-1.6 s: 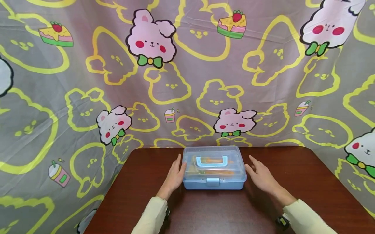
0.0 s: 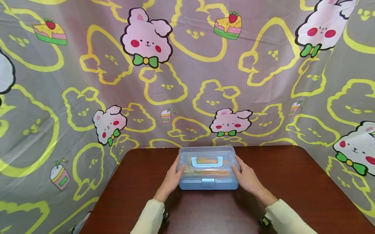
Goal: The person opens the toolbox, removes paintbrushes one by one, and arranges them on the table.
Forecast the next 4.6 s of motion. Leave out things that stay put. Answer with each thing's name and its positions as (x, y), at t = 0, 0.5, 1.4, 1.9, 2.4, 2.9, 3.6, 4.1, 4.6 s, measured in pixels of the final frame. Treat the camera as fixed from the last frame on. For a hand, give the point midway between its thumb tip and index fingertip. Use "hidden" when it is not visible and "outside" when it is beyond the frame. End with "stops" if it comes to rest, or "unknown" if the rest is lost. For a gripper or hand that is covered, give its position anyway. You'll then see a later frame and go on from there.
blue plastic toolbox with clear lid: (208, 169) (204, 171) (197, 176) (195, 178) (192, 180) (190, 181) (187, 185) stops
left hand: (181, 161) (176, 163) (169, 169) (166, 170) (163, 172) (161, 174) (157, 177) stops

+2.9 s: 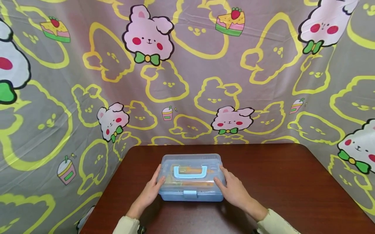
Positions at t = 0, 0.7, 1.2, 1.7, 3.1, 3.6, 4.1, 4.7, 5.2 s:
right hand: (217, 172) (214, 175) (212, 176) (213, 176) (188, 213) (188, 204) stops

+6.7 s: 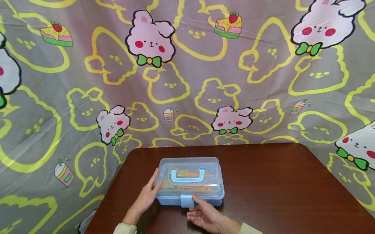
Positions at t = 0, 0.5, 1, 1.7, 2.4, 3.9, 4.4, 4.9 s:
right hand: (190, 205) (190, 206) (190, 206) (190, 209) (205, 209) (216, 187) stops

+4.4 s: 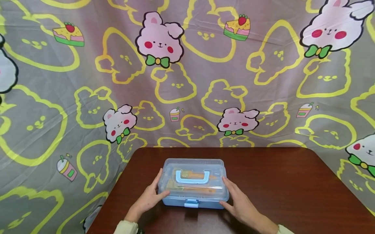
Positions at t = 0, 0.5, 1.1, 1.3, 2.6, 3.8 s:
left hand: (165, 179) (165, 178) (166, 180) (166, 185) (168, 186) (169, 189)
right hand: (221, 190) (221, 189) (222, 188) (222, 185) (222, 169) (222, 156)

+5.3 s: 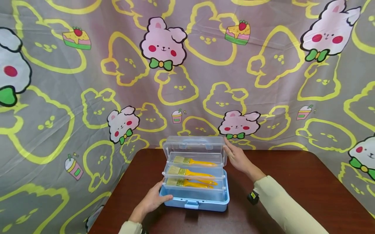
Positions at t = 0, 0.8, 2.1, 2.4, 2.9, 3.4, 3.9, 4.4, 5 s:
right hand: (224, 142) (223, 144) (224, 146) (224, 147) (224, 148) (224, 151) (224, 155) (223, 159) (224, 159)

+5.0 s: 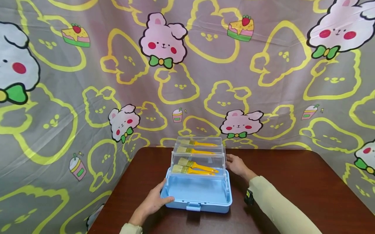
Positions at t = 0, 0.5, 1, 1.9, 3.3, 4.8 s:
right hand: (225, 159) (227, 156) (219, 160) (208, 167) stops

